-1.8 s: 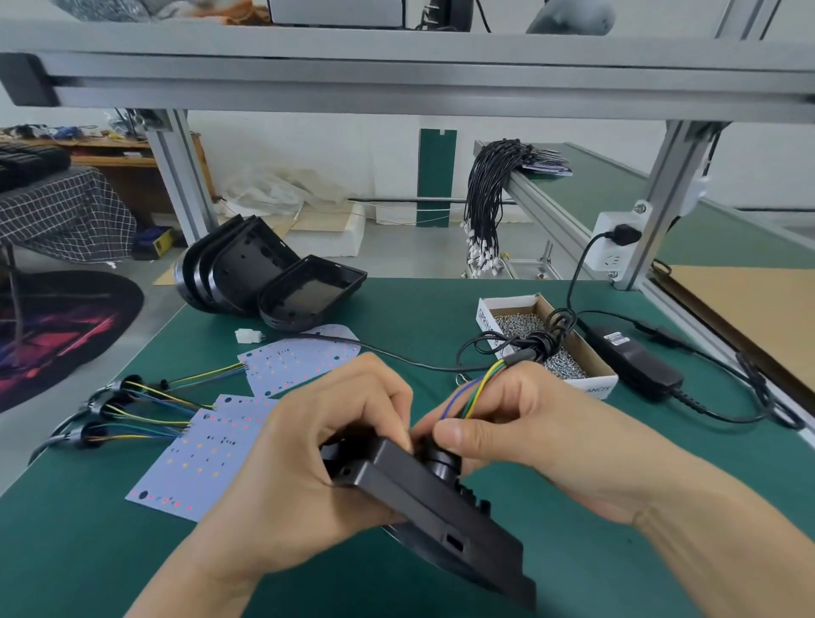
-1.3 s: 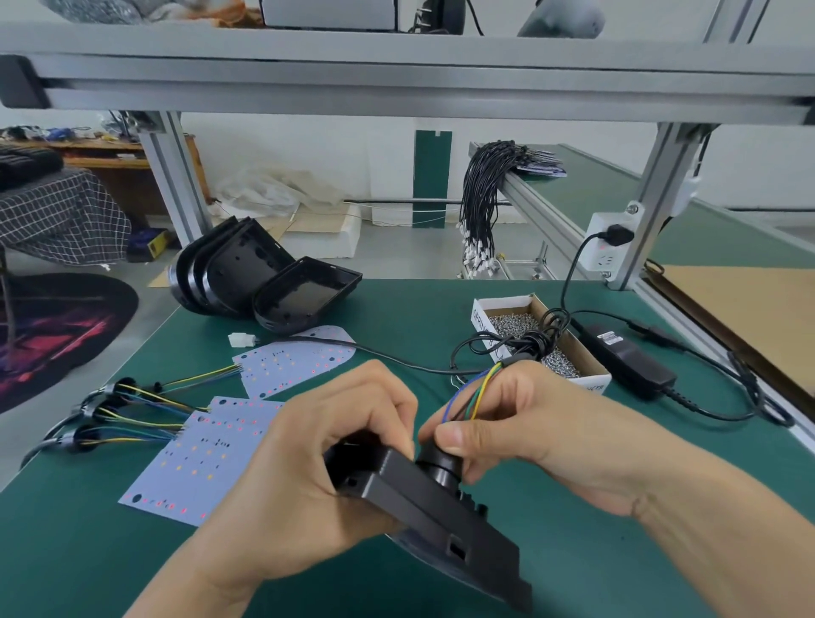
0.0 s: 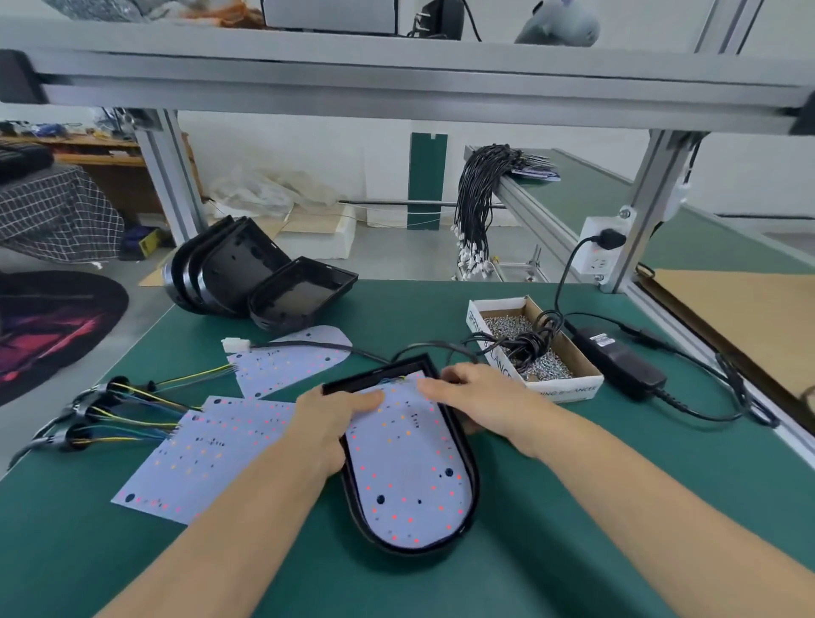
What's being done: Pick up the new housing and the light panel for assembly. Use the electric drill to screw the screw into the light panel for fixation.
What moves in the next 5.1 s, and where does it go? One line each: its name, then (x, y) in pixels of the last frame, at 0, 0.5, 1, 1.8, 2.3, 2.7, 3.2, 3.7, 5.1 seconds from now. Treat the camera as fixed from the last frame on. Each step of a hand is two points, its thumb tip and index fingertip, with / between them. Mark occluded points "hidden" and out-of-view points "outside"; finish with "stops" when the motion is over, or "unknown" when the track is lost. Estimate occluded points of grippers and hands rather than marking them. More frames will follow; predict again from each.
black housing with LED panel and cable: (405, 459) (408, 467) (408, 464) (421, 492) (431, 459) (416, 453) stops
teal electric screwdriver: (583, 436) (583, 436) (583, 436) (741, 292) outside outside outside outside (741, 304)
left hand: (388, 400)/(374, 392) (380, 403)/(365, 402) (385, 396)/(354, 386) (414, 420)/(377, 393) (400, 395)/(370, 387) (447, 334)/(436, 313) (519, 349)/(527, 359) (517, 360)/(530, 369) (476, 424)/(485, 415)
right hand: (409, 389)/(425, 398) (542, 352)/(518, 311) (530, 393)/(543, 368) (657, 323)/(680, 311) (779, 302)/(813, 303) (787, 272)/outside (742, 283)/(791, 291) (730, 285)/(779, 294) (622, 255)/(655, 296)

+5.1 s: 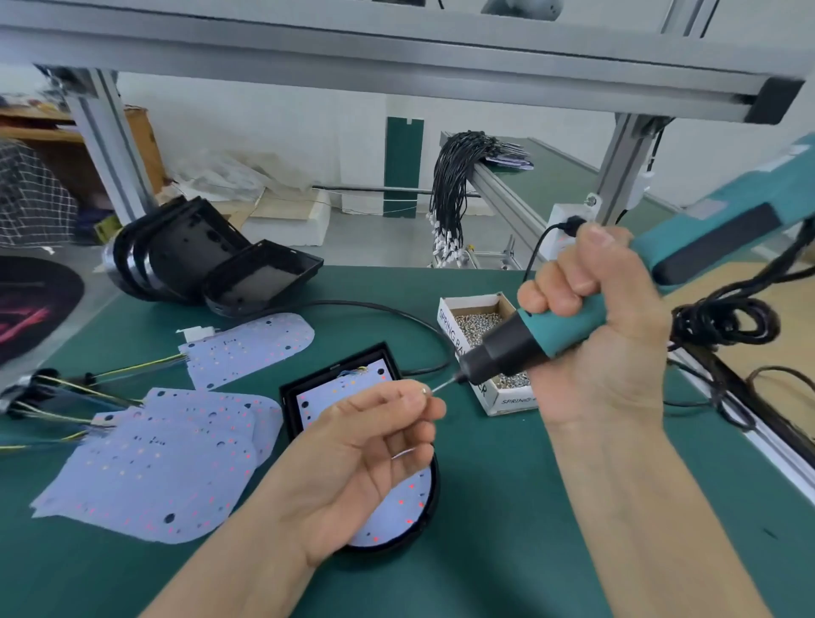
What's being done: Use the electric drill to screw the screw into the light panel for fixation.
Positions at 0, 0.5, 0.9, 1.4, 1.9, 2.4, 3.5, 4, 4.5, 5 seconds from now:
teal electric screwdriver: (649, 265) (642, 267) (626, 294) (626, 311) (623, 314) (608, 323) (519, 363) (497, 352) (496, 350) (673, 303)
small silver screw: (427, 392) (430, 398) (420, 394) (415, 390) (417, 397) (410, 396) (386, 495) (377, 499) (377, 503) hidden
left hand: (427, 412)/(437, 403) (443, 422)/(439, 418) (416, 400)/(431, 405) (416, 404)/(426, 402) (419, 403)/(429, 397) (413, 405)/(420, 400) (368, 454)/(343, 426) (367, 452)/(341, 427) (372, 451)/(339, 420) (349, 418)/(298, 353)
right hand: (574, 236)/(605, 278) (570, 235)/(604, 282) (561, 264)/(591, 309) (566, 271)/(590, 316) (558, 276)/(589, 327) (550, 283)/(577, 327) (449, 363)/(486, 388) (412, 398)/(442, 378) (449, 444)/(430, 396) (724, 265)/(648, 281)

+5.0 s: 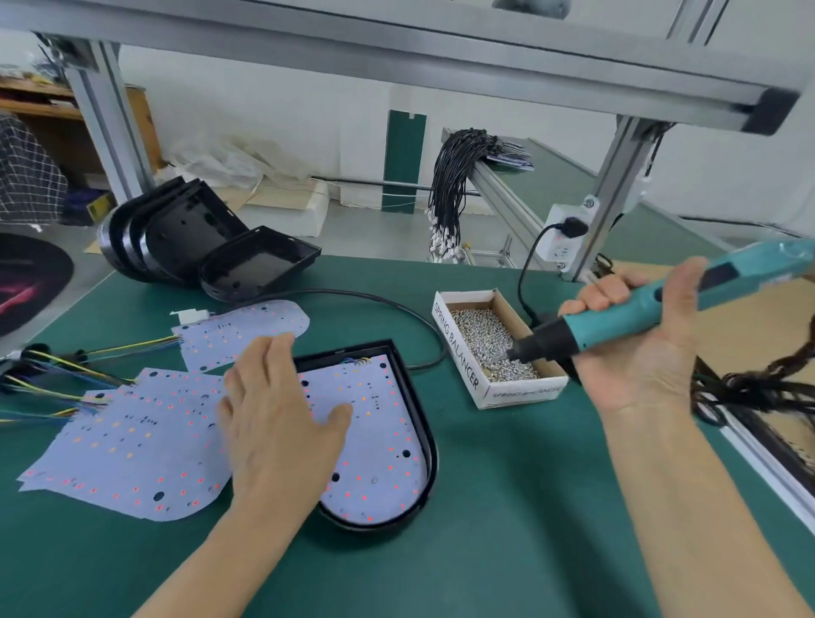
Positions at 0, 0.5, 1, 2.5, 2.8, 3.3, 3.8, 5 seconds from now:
teal electric screwdriver: (662, 302) (716, 303) (731, 294) (535, 276) (538, 282) (550, 284) (543, 289) (529, 321)
small silver screw: hidden hidden hidden (329, 386) (334, 392) (345, 385) (347, 389) (345, 380)
left hand: (341, 406)/(293, 339) (486, 349)/(495, 360) (505, 336)/(512, 342) (322, 418)/(335, 391) (326, 429)/(343, 393) (349, 402)/(355, 394) (344, 404)/(356, 394) (342, 391)/(348, 384)
right hand: (713, 265)/(639, 281) (687, 270)/(678, 292) (750, 255)/(689, 279) (487, 235)/(508, 277) (485, 244)/(508, 286) (500, 242)/(525, 287) (491, 252)/(516, 289) (470, 284)/(506, 323)

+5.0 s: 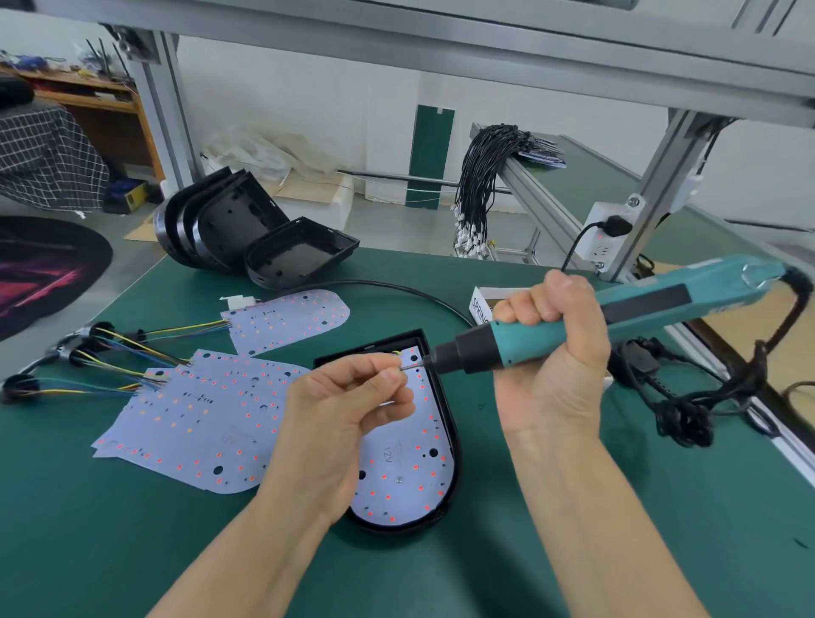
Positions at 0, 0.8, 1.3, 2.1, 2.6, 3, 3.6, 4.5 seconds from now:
black housing with LED panel and cable: (392, 436) (393, 433) (409, 433) (410, 431) (406, 432) (408, 414) stops
teal electric screwdriver: (599, 316) (580, 298) (578, 293) (534, 272) (548, 266) (685, 293) outside outside
small silver screw: (402, 368) (430, 363) (444, 376) (438, 378) hidden hidden hidden hidden
left hand: (399, 378)/(406, 372) (380, 391)/(331, 395) (401, 397)/(382, 388) (398, 395)/(370, 384) (398, 399)/(366, 389) (379, 368)/(319, 319) (534, 349)/(541, 363) (559, 336)/(562, 325)
right hand: (538, 277)/(571, 318) (519, 271)/(557, 298) (509, 284)/(542, 294) (492, 261)/(499, 286) (501, 277)/(514, 268) (728, 242)/(668, 271) outside/(807, 299) outside/(799, 290)

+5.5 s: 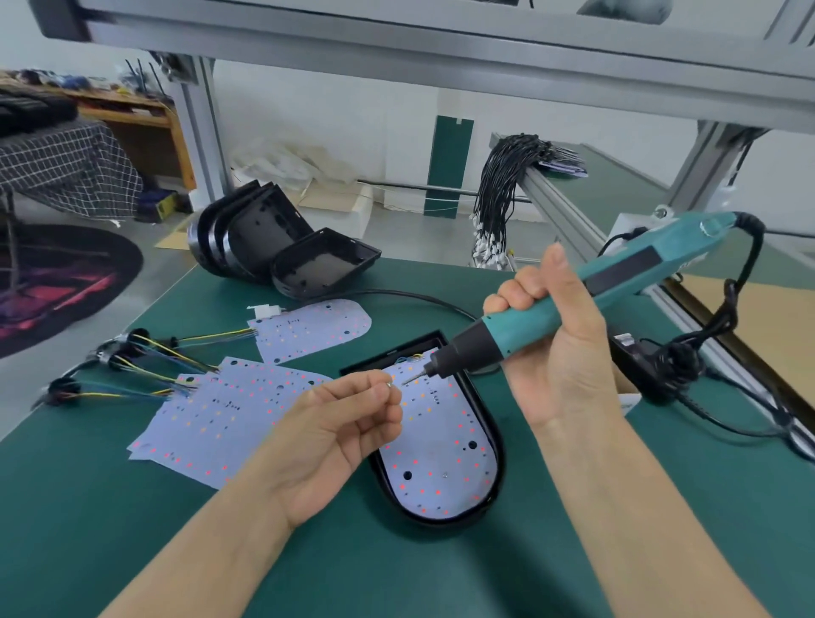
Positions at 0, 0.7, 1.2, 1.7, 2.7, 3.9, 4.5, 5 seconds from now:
teal electric screwdriver: (579, 293) (581, 291) (582, 294) (566, 327) (526, 292) (462, 256) (455, 258) (556, 333)
left hand: (389, 397)/(398, 388) (399, 399)/(408, 393) (400, 393)/(402, 385) (392, 385)/(393, 367) (406, 414)/(393, 407) (402, 418)/(397, 401) (403, 418)/(396, 410) (401, 398)/(391, 390)
right hand: (550, 248)/(555, 278) (534, 254)/(554, 288) (515, 266)/(549, 293) (523, 282)/(547, 314) (464, 278)/(498, 291) (426, 259)/(434, 272) (417, 330)/(403, 301) (517, 290)/(530, 319)

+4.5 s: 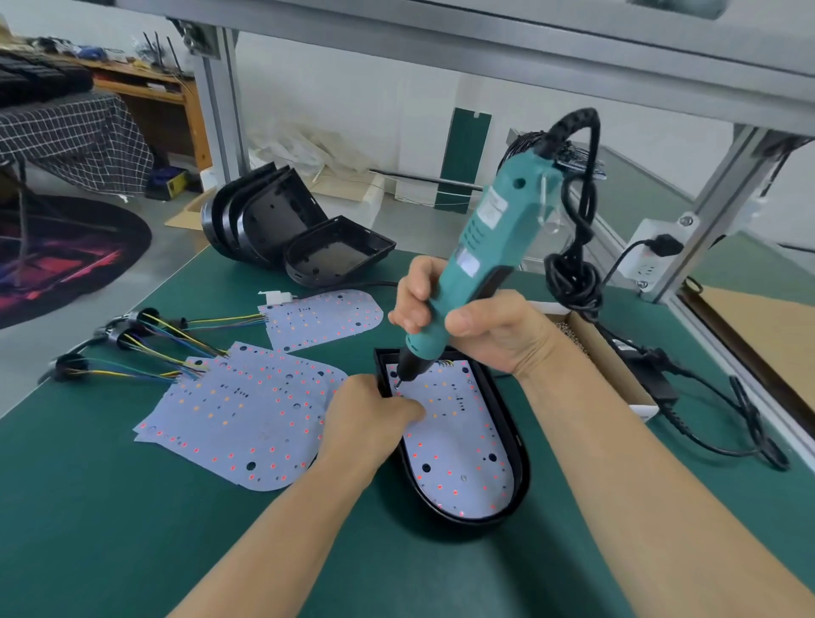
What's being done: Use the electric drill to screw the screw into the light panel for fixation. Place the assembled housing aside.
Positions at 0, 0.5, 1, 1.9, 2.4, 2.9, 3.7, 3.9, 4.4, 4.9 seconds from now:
black housing with LED panel and cable: (452, 435) (441, 423) (440, 389) (739, 282) (731, 314) (650, 325) outside outside outside outside
teal electric screwdriver: (484, 255) (578, 338) (530, 386) (552, 434) stops
left hand: (414, 416)/(407, 407) (414, 396)/(403, 386) (404, 358)/(411, 339) (510, 384)/(528, 328) (401, 302)/(402, 307) (596, 261)/(638, 249) outside outside outside (787, 467)/(804, 415)
right hand: (439, 329)/(426, 297) (541, 292)/(550, 322) (506, 403)/(538, 387) (792, 334)/(658, 304) (734, 321)/(716, 304) (679, 314)/(670, 329) outside outside outside outside

